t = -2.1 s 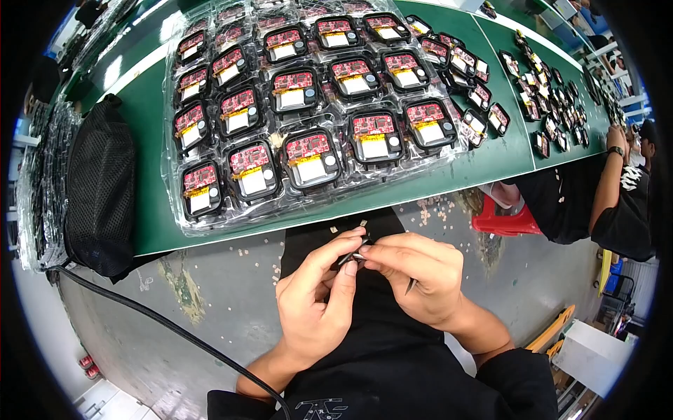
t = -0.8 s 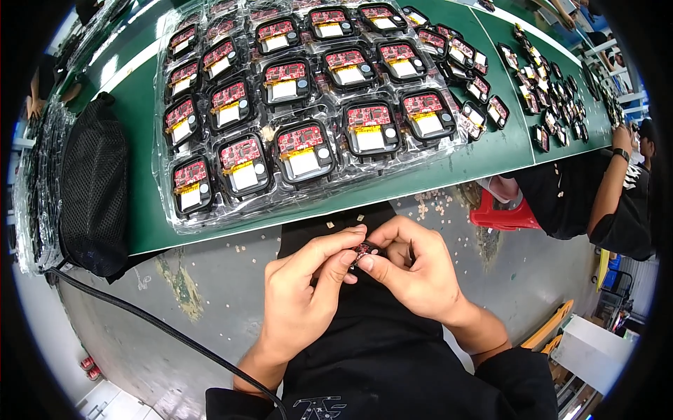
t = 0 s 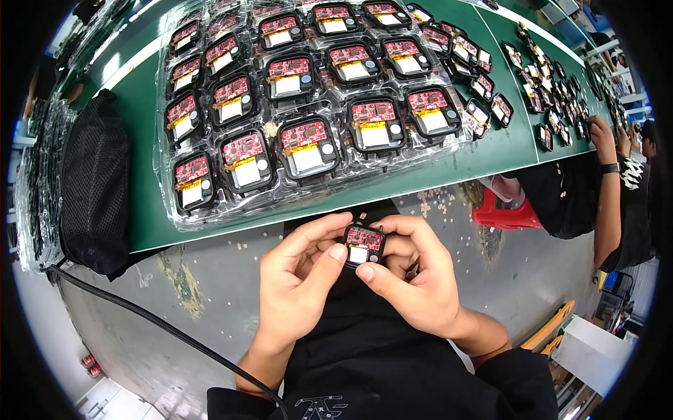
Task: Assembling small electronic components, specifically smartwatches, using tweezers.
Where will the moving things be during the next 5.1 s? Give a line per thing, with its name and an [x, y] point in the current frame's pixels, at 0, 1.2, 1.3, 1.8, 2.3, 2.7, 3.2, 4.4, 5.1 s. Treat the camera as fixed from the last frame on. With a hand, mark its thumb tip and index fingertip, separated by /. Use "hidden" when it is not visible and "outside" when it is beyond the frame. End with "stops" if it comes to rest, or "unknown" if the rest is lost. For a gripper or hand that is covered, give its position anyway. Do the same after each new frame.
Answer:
black smartwatch case with red circuit board: [364, 246] [366, 290] [364, 269] [471, 57] [467, 52] stops
black smartwatch case with red circuit board: hidden hidden hidden outside [492, 2] [498, 19] [416, 282] [349, 237] [353, 247]
metal tweezers: hidden hidden hidden hidden hidden hidden [516, 208] [400, 233] [399, 237]
left hand: [345, 251]/[348, 218] [363, 281]/[365, 265] [364, 268]/[362, 249] [397, 300]/[381, 247] [398, 293]/[398, 257] [404, 290]/[402, 259] [372, 263]/[408, 232] [354, 251]/[341, 206] [356, 256]/[347, 210]
right hand: [363, 272]/[372, 232] [367, 282]/[372, 261] [369, 273]/[375, 251] [487, 54]/[493, 48] [490, 10]/[490, 3] [494, 27]/[500, 29] [450, 269]/[459, 282] [418, 252]/[421, 228] [411, 252]/[416, 232]

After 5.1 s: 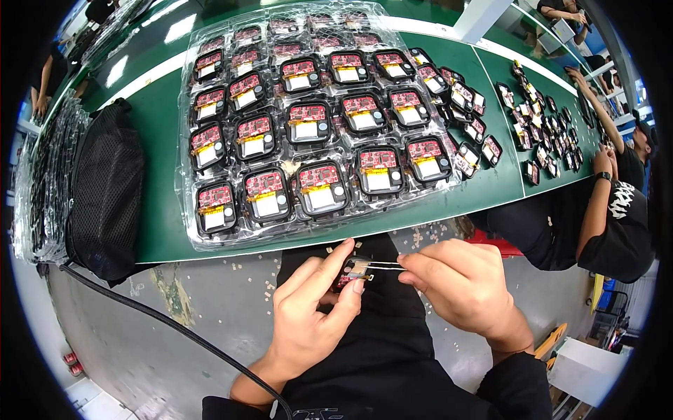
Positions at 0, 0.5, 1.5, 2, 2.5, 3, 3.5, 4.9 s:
metal tweezers: [393, 266] [392, 267] [390, 267] [426, 261] [395, 301] [395, 285] [396, 279] [383, 284]
left hand: [354, 282]/[348, 240] [352, 283]/[348, 242] [351, 283]/[347, 243] [347, 282]/[338, 239] [357, 282]/[343, 261] [357, 293]/[354, 245] [351, 280]/[347, 241] [347, 279]/[345, 256]
right hand: [404, 279]/[408, 261] [407, 279]/[409, 260] [404, 276]/[408, 259] [449, 269]/[439, 256] [381, 310]/[392, 275] [372, 286]/[378, 258] [366, 286]/[375, 262] [377, 285]/[372, 269]

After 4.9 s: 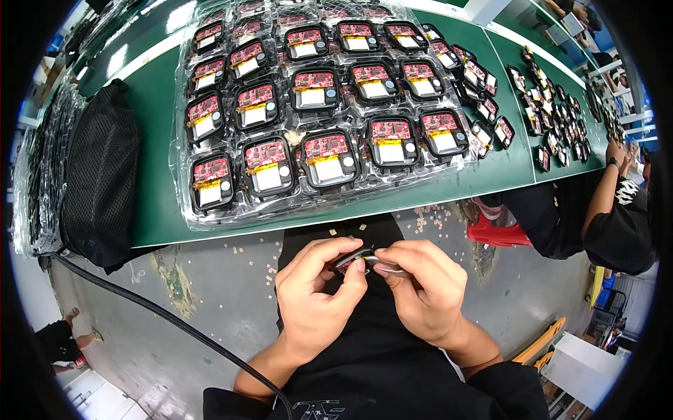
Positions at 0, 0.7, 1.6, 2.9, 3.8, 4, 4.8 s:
black smartwatch case with red circuit board: [353, 260] [369, 257] [367, 263] [352, 262] [356, 256] [364, 261] [356, 247]
metal tweezers: [391, 268] [402, 257] [407, 258] [395, 249] [396, 250] [400, 255] [399, 237]
left hand: [353, 262]/[351, 237] [360, 273]/[369, 240] [352, 267]/[352, 236] [351, 255]/[355, 232] [355, 261]/[352, 241] [356, 268]/[357, 250] [347, 265]/[344, 226]
right hand: [384, 268]/[381, 251] [372, 261]/[382, 239] [371, 269]/[376, 250] [364, 259]/[357, 250] [363, 255]/[362, 240] [364, 258]/[364, 245] [369, 242]/[363, 226]

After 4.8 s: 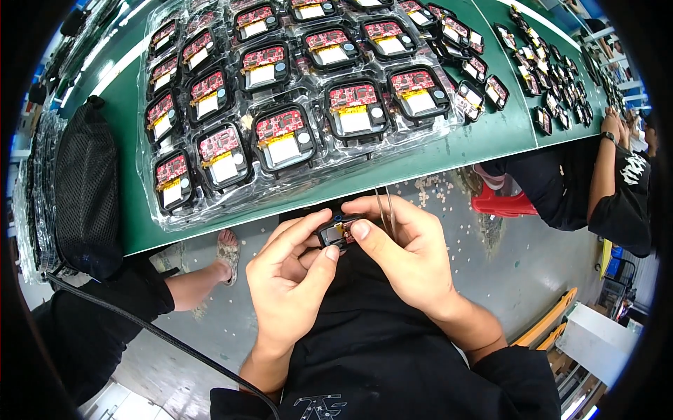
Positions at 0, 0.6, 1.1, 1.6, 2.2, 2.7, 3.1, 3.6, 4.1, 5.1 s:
black smartwatch case with red circuit board: [341, 231] [339, 233] [339, 228] [343, 227] [341, 223] [342, 222] [348, 218] [348, 228] [351, 236] [350, 229]
metal tweezers: [387, 217] [382, 221] [377, 226] [382, 220] [381, 236] [374, 238] [390, 221] [396, 210] [394, 208] [394, 202]
left hand: [334, 252]/[327, 210] [334, 248]/[328, 215] [330, 248]/[323, 210] [335, 245]/[327, 211] [328, 229]/[326, 207] [326, 225]/[333, 203] [334, 224]/[334, 200] [337, 231]/[329, 200] [334, 234]/[330, 206] [342, 233]/[336, 202]
right hand: [353, 226]/[346, 208] [347, 229]/[342, 213] [346, 233]/[347, 199] [351, 231]/[342, 203] [350, 237]/[348, 197] [350, 230]/[350, 195] [362, 231]/[355, 191] [357, 225]/[347, 198] stops

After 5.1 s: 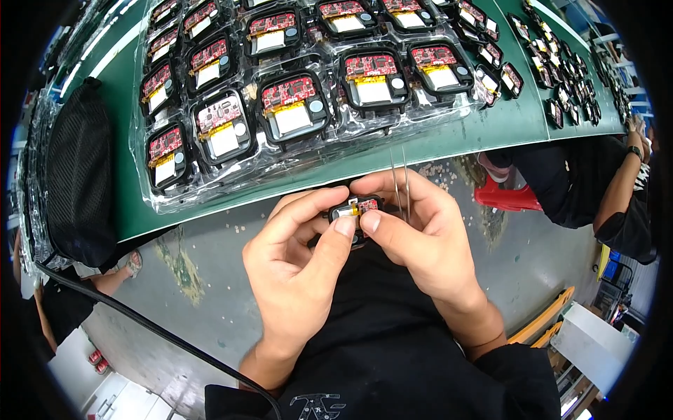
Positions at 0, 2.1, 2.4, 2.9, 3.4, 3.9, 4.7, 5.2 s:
black smartwatch case with red circuit board: [354, 218] outside stops
black smartwatch case with loose battery: hidden [499, 23] [499, 23] [515, 22] [387, 261] [343, 223] [356, 225] [352, 230]
metal tweezers: [402, 191] [528, 21] [518, 24] [531, 19] [445, 272] [368, 292] [403, 213] [401, 218]
left hand: [346, 223]/[339, 189] [365, 263]/[369, 245] [363, 257]/[367, 239] [376, 263]/[382, 245] [399, 322]/[365, 213] [338, 236]/[326, 189] [353, 242]/[337, 182] [357, 247]/[338, 183]
right hand: [365, 219]/[356, 188] [520, 26]/[515, 13] [508, 26]/[509, 16] [523, 25]/[525, 23] [430, 284]/[432, 256] [393, 271]/[382, 252] [444, 234]/[430, 207] [444, 243]/[435, 217]

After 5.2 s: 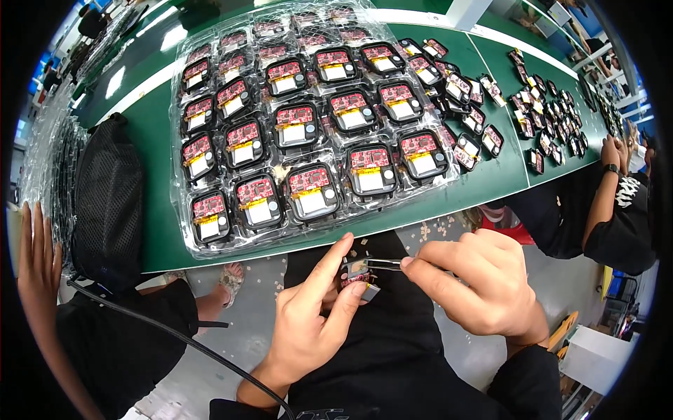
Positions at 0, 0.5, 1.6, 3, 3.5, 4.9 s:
black smartwatch case with loose battery: [356, 273] [355, 273] [349, 271] [359, 289] hidden hidden
metal tweezers: [395, 265] [391, 263] [379, 265] [419, 255] hidden [509, 55]
left hand: [360, 287]/[346, 235] [355, 281]/[344, 234] [369, 282]/[352, 243] [358, 298]/[330, 239] [352, 323]/[292, 254] [378, 318]/[378, 277]
right hand: [430, 283]/[421, 264] [428, 279]/[418, 258] [413, 281]/[399, 261] [430, 277]/[407, 249] unknown

